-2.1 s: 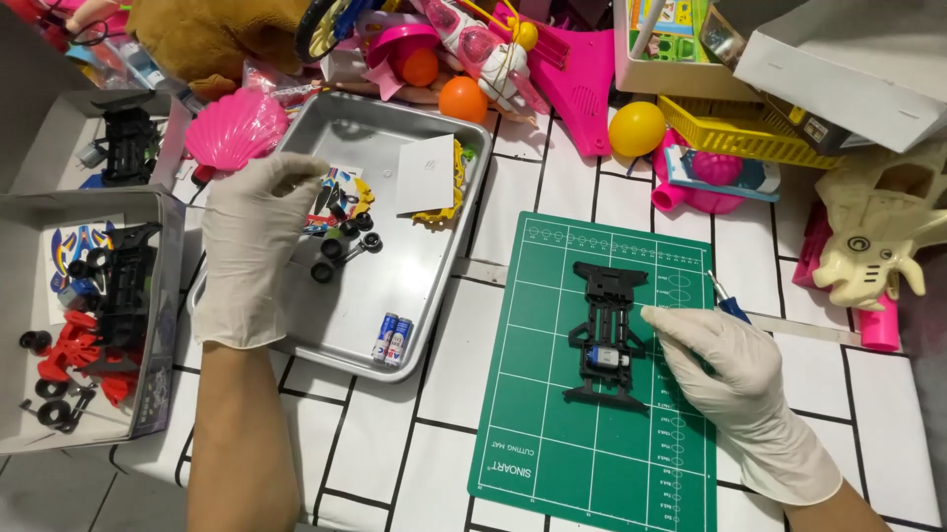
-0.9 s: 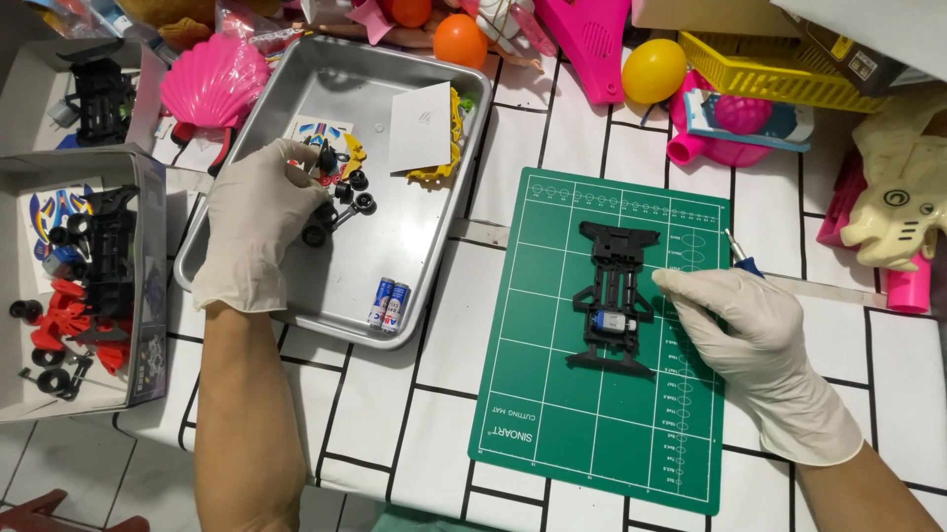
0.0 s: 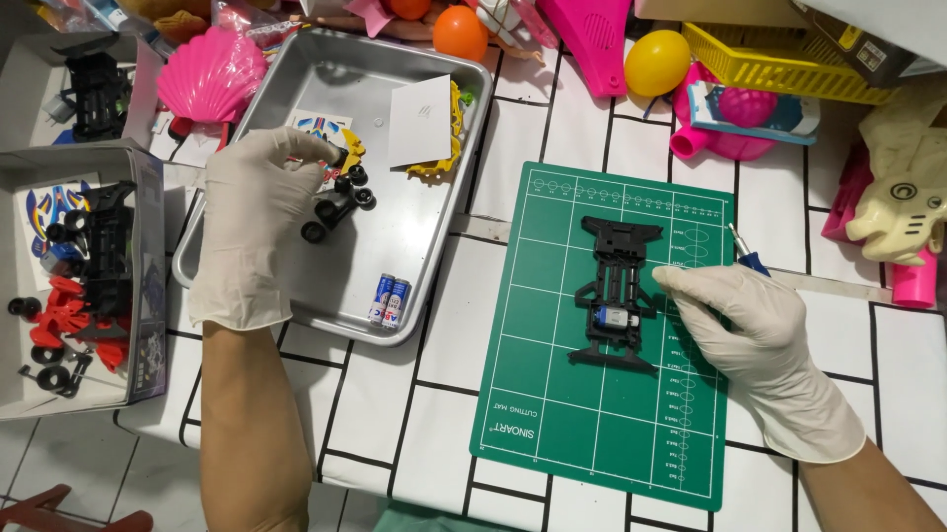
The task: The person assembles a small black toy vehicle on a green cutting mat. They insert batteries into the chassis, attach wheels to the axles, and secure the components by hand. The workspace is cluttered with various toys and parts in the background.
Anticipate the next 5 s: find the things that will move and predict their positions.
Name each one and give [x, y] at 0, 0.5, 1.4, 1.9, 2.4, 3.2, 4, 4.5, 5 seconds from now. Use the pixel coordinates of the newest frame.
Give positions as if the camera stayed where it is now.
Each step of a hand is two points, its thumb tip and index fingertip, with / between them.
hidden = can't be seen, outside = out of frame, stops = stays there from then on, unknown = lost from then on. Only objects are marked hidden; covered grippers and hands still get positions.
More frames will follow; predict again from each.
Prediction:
small green gear: hidden hidden hidden hidden hidden [639, 317] [591, 270] [591, 271] [575, 267]
thin metal axle: hidden hidden hidden [602, 300] [630, 337] [661, 307] [686, 298] [673, 303] [670, 307]
left hand: [318, 168]/[334, 156] [323, 186]/[313, 182] [409, 181]/[404, 172] [585, 307]/[579, 309] [619, 333]/[632, 321] [632, 318]/[654, 292] [587, 284]/[599, 255] [587, 287]/[601, 256] [565, 268]/[577, 255]
right hand: [675, 278]/[666, 274] [673, 276]/[664, 272] [682, 279]/[676, 270] [639, 338]/[651, 301] [647, 329]/[651, 319] [708, 317]/[667, 304] [714, 306]/[699, 294] [697, 315]/[688, 296] [697, 312]/[682, 300]

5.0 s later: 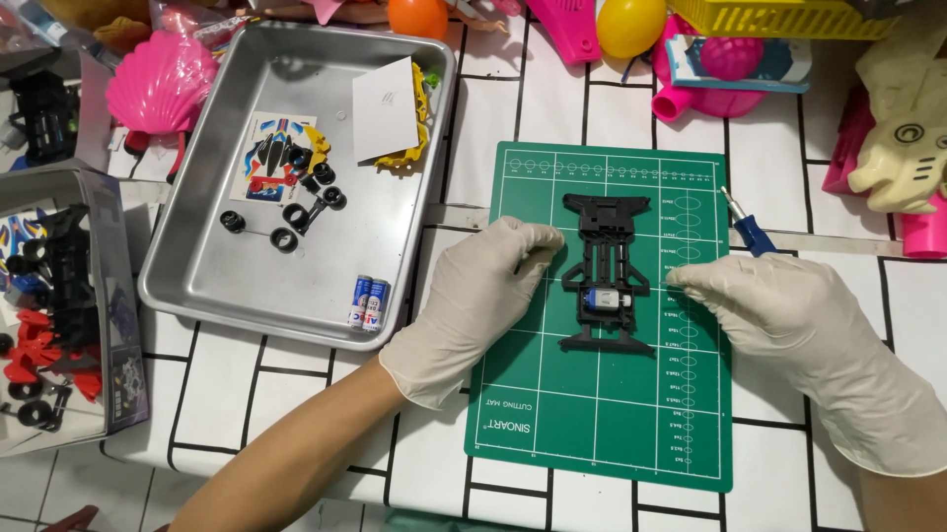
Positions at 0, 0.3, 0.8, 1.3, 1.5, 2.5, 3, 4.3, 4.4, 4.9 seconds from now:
small green gear: [560, 253] [551, 251] [537, 248] stops
thin metal axle: [664, 285] [665, 286] hidden hidden hidden [622, 318] hidden hidden hidden hidden
black wheel hub: [334, 197] [334, 197] [334, 197] [334, 197] [336, 183] [607, 314] [611, 323] stops
left hand: [548, 255]/[560, 240] [546, 253]/[548, 244] [435, 148]/[427, 156] [337, 201]/[333, 183] [342, 197]/[329, 184] [607, 344]/[614, 295] [611, 350]/[616, 304] stops
right hand: [693, 288]/[676, 277] [694, 289]/[677, 280] [698, 288]/[677, 276] [712, 278]/[677, 269] [707, 279]/[675, 268] [662, 337]/[637, 318] [649, 339]/[628, 321] stops

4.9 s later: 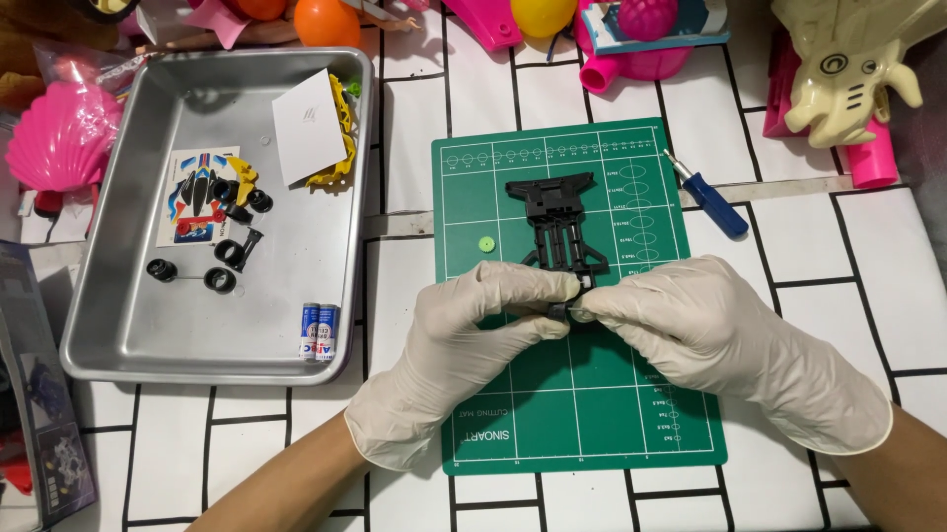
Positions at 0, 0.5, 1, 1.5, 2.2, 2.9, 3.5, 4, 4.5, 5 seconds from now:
left hand: [568, 335]/[562, 290] [569, 337]/[561, 294] [553, 330]/[565, 301] [562, 333]/[562, 298] [570, 350]/[562, 300] [565, 344]/[580, 300] [567, 340]/[569, 296] [569, 335]/[573, 292] [567, 341]/[571, 299] [576, 355]/[587, 307]
right hand: [604, 320]/[585, 305] [603, 316]/[583, 306] [599, 326]/[571, 338] [602, 335]/[579, 312] [629, 308]/[588, 300] [592, 335]/[589, 350] [597, 325]/[582, 310] [598, 322]/[579, 300] [593, 324]/[582, 318] [595, 324]/[617, 357]

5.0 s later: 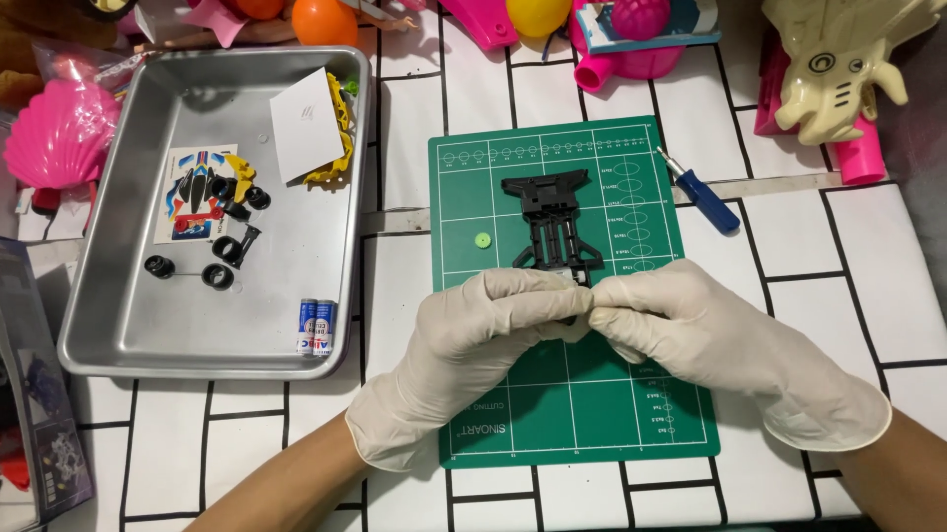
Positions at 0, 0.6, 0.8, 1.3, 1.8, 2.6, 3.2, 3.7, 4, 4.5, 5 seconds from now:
black wheel hub: [567, 319] [566, 314] [568, 319] [565, 315] [563, 315] [567, 319] [567, 321] [599, 270] [595, 260] [587, 277] [579, 306]
black rubber tire: [225, 248] [225, 248] [225, 248] [225, 248] [225, 248] [225, 248] [225, 248] [272, 241] [306, 237] [373, 227] [557, 306]
left hand: [572, 352]/[583, 303] [564, 331]/[575, 297] [572, 333]/[584, 300] [568, 338]/[576, 300] [572, 338]/[566, 294] [576, 344]/[568, 311] [575, 346]/[583, 305] [238, 211]/[203, 202] [240, 252]/[227, 242] [381, 250]/[391, 208] [556, 328]/[565, 286]
right hand: [591, 321]/[613, 354] [591, 322]/[606, 337] [592, 323]/[579, 342] [592, 321]/[619, 345] [594, 306]/[591, 310] [600, 303]/[595, 308] [589, 319]/[589, 319] [610, 278]/[600, 260] [617, 270]/[610, 259] [603, 288]/[600, 277] [594, 310]/[590, 303]

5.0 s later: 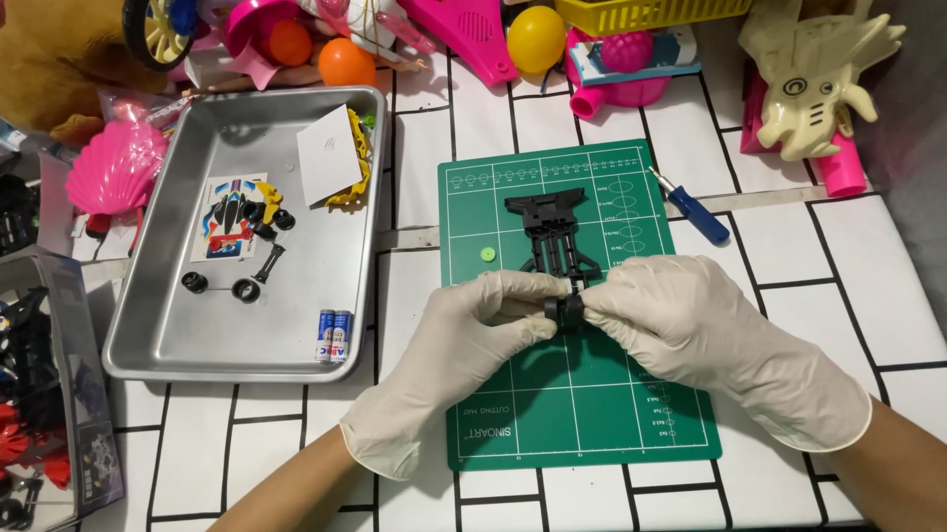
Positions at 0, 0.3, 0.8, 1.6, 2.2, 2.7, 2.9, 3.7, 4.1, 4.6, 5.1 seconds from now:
black wheel hub: [574, 310] [569, 312] [568, 320] [570, 323] [568, 326] [565, 327] [564, 325] [564, 322] [569, 327] [565, 325] [564, 333]
black rubber tire: [552, 309] [554, 310] [559, 320] [565, 323] [564, 325] [561, 326] [560, 324] [562, 322] [566, 326] [562, 324] [563, 332]
left hand: [553, 330]/[560, 291] [555, 335]/[561, 293] [560, 345]/[561, 299] [566, 327]/[568, 307] [570, 323]/[570, 312] [553, 346]/[551, 308] [560, 354]/[540, 332] [563, 348]/[549, 312] [561, 349]/[568, 308] [563, 350]/[555, 310] [566, 363]/[552, 317]
right hand: [587, 313]/[584, 307] [582, 317]/[580, 317] [579, 324]/[584, 328] [577, 330]/[585, 334] [575, 328]/[590, 338] [578, 328]/[584, 334] [576, 327]/[581, 333] [581, 324]/[582, 326] [583, 325]/[593, 335] [581, 320]/[585, 323] [581, 324]/[591, 335]

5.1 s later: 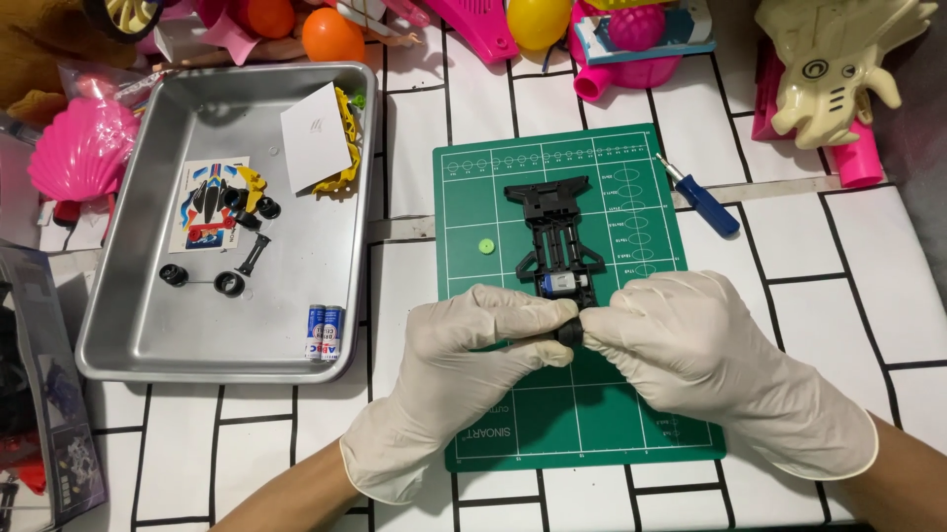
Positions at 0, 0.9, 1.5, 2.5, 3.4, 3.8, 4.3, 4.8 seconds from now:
black wheel hub: [570, 334] [572, 341] [573, 347] [572, 351] [560, 306] [559, 308] [570, 329] [525, 259]
black rubber tire: [570, 334] [570, 341] [572, 347] [570, 351] [560, 306] [559, 308] [568, 329] [525, 259]
left hand: [571, 366]/[557, 318] [557, 348]/[558, 322] [558, 345]/[570, 318] [553, 345]/[563, 325] [567, 336]/[559, 287] [567, 336]/[560, 285] [584, 358]/[576, 311] [508, 265]/[511, 240]
right hand: [588, 324]/[597, 335] [593, 327]/[601, 339] [599, 328]/[605, 343] [588, 334]/[605, 350] [605, 303]/[585, 283] [596, 312]/[580, 289] [595, 335]/[586, 312] [616, 281]/[597, 276]

